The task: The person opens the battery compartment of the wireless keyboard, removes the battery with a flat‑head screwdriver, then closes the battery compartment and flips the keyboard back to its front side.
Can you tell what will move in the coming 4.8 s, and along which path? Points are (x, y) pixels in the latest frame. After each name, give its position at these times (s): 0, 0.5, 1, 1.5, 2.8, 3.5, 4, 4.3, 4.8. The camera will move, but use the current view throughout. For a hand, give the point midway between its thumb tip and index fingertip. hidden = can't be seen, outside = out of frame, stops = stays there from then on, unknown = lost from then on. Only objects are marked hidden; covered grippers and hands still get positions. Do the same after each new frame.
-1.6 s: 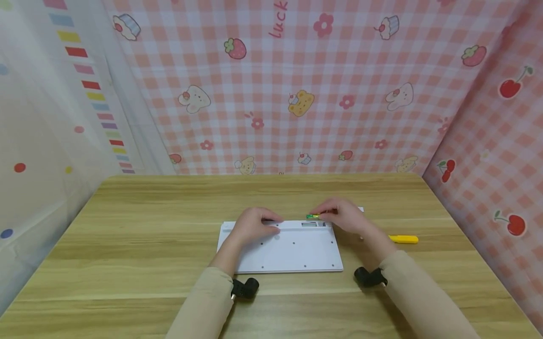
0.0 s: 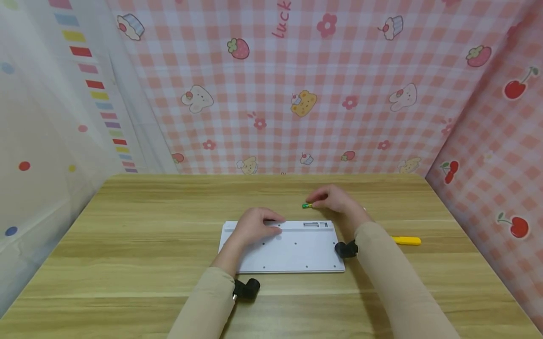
small white battery cover: hidden hidden hidden hidden (355, 211) (341, 212) (317, 221) stops
right hand: (307, 202) (306, 202) (307, 196) (328, 202) (349, 208) (337, 208) (314, 216) (312, 218) (312, 219)

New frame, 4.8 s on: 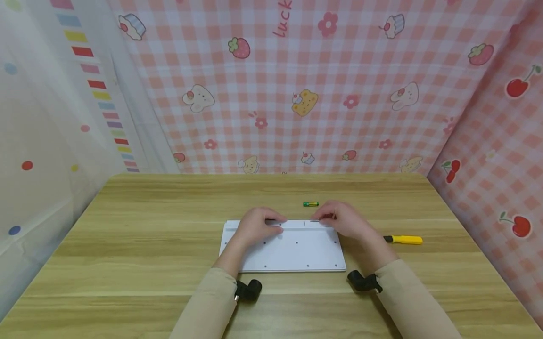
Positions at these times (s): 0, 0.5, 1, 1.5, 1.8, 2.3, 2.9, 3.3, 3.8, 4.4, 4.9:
white wireless keyboard: (283, 246) (283, 246) (283, 246) (283, 246) (283, 246) (283, 246) (283, 246) (281, 246) (280, 241) (281, 216) (263, 205)
left hand: (282, 222) (282, 222) (282, 223) (283, 222) (289, 223) (322, 230) (341, 246) (341, 248) (342, 238) (328, 194) (286, 172)
right hand: (313, 219) (312, 223) (312, 223) (314, 223) (321, 222) (340, 220) (357, 222) (358, 222) (365, 214) (334, 208) (314, 215)

